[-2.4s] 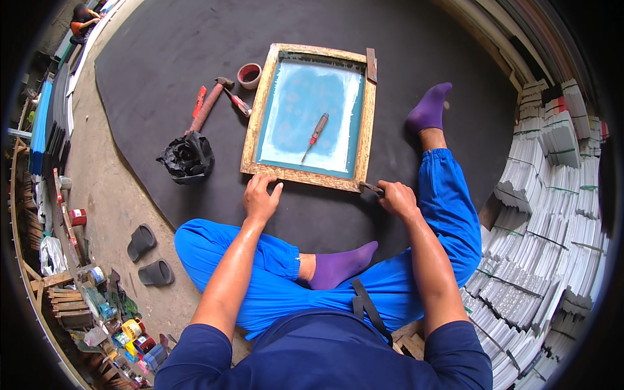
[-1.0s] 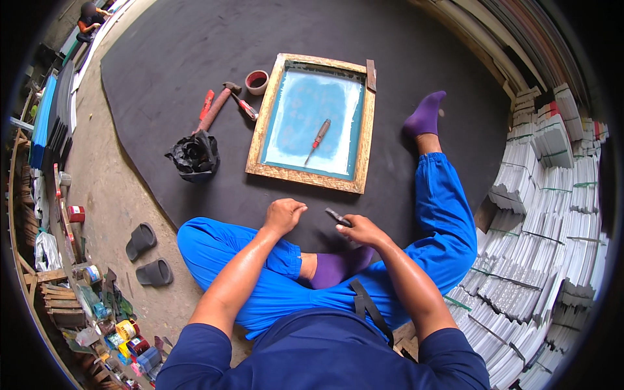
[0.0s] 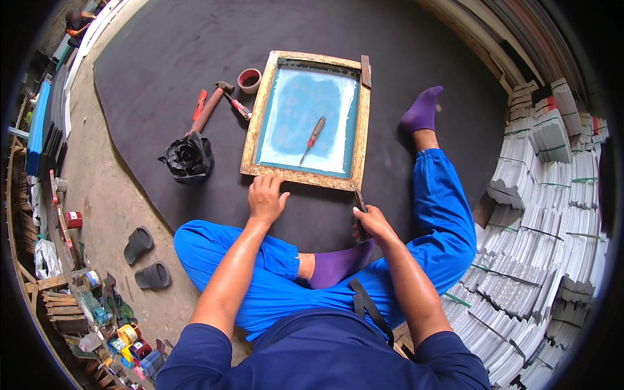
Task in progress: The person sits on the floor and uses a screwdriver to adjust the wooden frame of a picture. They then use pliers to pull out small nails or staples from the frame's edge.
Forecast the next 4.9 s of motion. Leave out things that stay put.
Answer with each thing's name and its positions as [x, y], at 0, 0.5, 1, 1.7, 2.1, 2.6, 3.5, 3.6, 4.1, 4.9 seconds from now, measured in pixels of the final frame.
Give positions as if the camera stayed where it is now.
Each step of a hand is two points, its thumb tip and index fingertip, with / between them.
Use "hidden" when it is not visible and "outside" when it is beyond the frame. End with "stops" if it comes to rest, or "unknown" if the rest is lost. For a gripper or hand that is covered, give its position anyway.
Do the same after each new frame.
dark metal pliers: [361, 204] [363, 200] [373, 197] [379, 192] [369, 193] stops
left hand: [288, 194]/[282, 181] [301, 183]/[301, 167] [311, 182]/[310, 165] [312, 181]/[311, 165] [311, 182]/[311, 165] [311, 183]/[309, 166] [290, 198]/[285, 199] [279, 199]/[273, 202] [298, 191]/[294, 178] [309, 182]/[306, 164]
right hand: [354, 208]/[356, 213] [357, 206]/[359, 211] [365, 200]/[367, 204] [373, 197]/[377, 201] [364, 205]/[365, 204] [358, 205]/[359, 204] [362, 196]/[363, 201] [364, 195]/[365, 201] [361, 195]/[364, 205] [361, 197]/[360, 199]

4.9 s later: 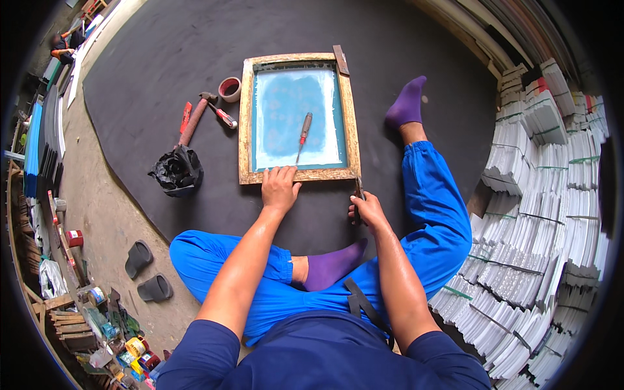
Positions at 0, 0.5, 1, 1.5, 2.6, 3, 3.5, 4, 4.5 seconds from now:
dark metal pliers: [359, 192] [359, 186] [358, 189] [359, 188] [361, 187] [358, 184] [316, 204] [296, 212] [330, 197]
left hand: [298, 185]/[294, 167] [300, 184]/[296, 167] [300, 184]/[296, 168] [298, 184]/[294, 168] [299, 185]/[294, 169] [299, 183]/[295, 167] [305, 204]/[305, 194] [287, 210]/[288, 202] [268, 210]/[260, 210]
right hand: [351, 196]/[351, 198] [349, 194]/[351, 198] [349, 197]/[347, 199] [358, 200]/[364, 193] [353, 195]/[356, 197] [360, 197]/[364, 196] [320, 215]/[323, 212] [304, 222]/[304, 219] [328, 212]/[332, 209]

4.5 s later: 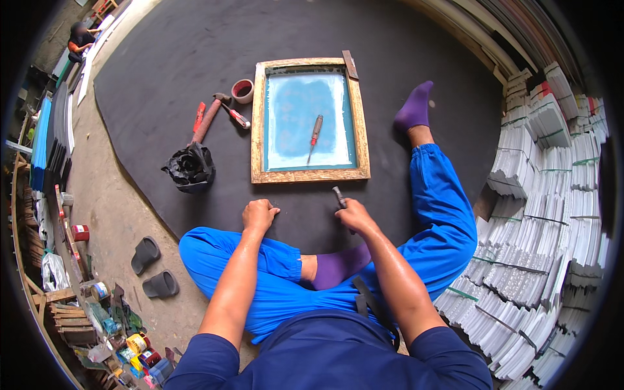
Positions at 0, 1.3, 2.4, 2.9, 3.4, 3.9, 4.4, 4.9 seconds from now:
dark metal pliers: [339, 198] [369, 190] [367, 190] [369, 184] [370, 185] [367, 185] [332, 206] [332, 214]
left hand: [279, 209]/[270, 210] [304, 198]/[298, 189] [296, 207]/[289, 207] [298, 205]/[283, 207] [304, 192]/[295, 189] [307, 197]/[299, 194] [323, 201]/[321, 194] [298, 202]/[296, 201]
right hand: [337, 212]/[341, 210] [365, 202]/[363, 203] [361, 201]/[363, 201] [373, 199]/[371, 204] [374, 198]/[373, 197] [360, 194]/[360, 197] [332, 219]/[330, 220] [332, 220]/[327, 217]

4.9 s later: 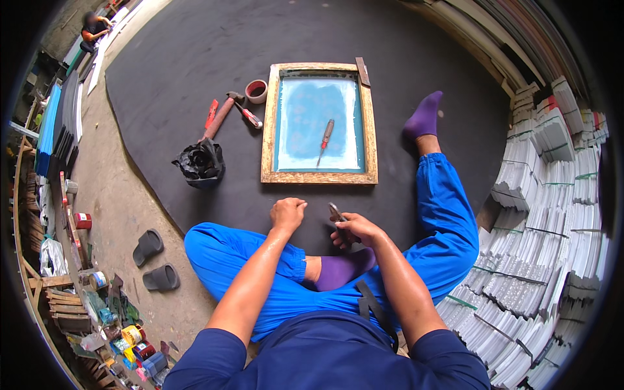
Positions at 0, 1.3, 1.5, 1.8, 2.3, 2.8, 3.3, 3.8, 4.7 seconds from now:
dark metal pliers: [337, 217] [375, 201] [374, 200] [373, 192] [370, 192] [335, 211] [329, 217] [378, 188] [378, 187]
left hand: [305, 204]/[302, 203] [296, 204]/[286, 207] [296, 203]/[285, 207] [297, 206]/[286, 209] [305, 203]/[297, 205] [327, 194]/[334, 198] [311, 199]/[313, 206] [286, 202]/[275, 210] [296, 204]/[287, 211]
right hand: [337, 224]/[332, 220] [375, 194]/[364, 195] [370, 197]/[366, 199] [368, 198]/[369, 202] [365, 198]/[368, 200] [334, 220]/[339, 221] [328, 225]/[328, 222] [375, 195]/[381, 198] [376, 195]/[381, 198]

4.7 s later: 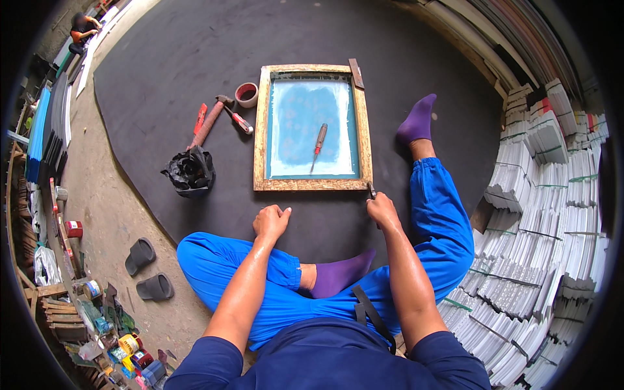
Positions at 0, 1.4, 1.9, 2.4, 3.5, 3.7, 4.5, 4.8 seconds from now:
dark metal pliers: [371, 192] [370, 194] [336, 209] [345, 211] [361, 197] stops
left hand: [289, 210]/[280, 217] [312, 198]/[303, 203] [325, 196]/[324, 198] [301, 200]/[297, 205] [301, 196]/[294, 195] [301, 197]/[295, 196] [309, 201]/[303, 198] [313, 199]/[310, 179]
right hand: [370, 200]/[375, 203] [368, 200]/[371, 203] [332, 218]/[336, 222] [339, 217]/[341, 220] [356, 203]/[361, 208] [355, 202]/[355, 210] [360, 202]/[364, 206] [358, 202]/[363, 205]

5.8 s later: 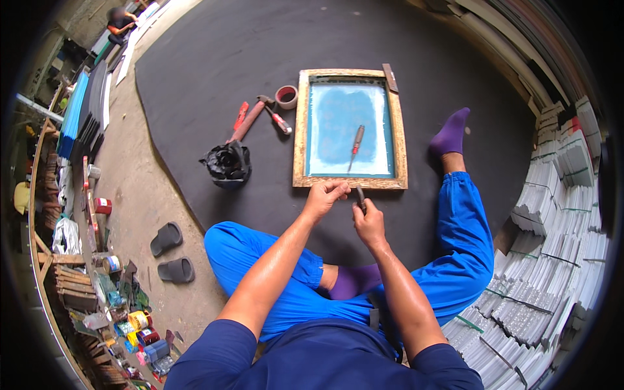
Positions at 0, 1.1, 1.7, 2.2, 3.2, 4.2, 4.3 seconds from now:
dark metal pliers: [361, 199] [378, 206] [396, 207] [394, 203] [349, 218] [390, 203] [390, 202]
left hand: [346, 186]/[347, 182] [311, 207]/[305, 207] [333, 203]/[329, 199] [332, 204]/[328, 199] [344, 203]/[343, 207] [307, 211]/[300, 215] [307, 211]/[300, 216]
right hand: [354, 204]/[357, 208] [373, 209]/[373, 213] [397, 197]/[388, 200] [393, 199]/[389, 204] [349, 227]/[354, 224] [396, 192]/[383, 192] [396, 192]/[382, 192]

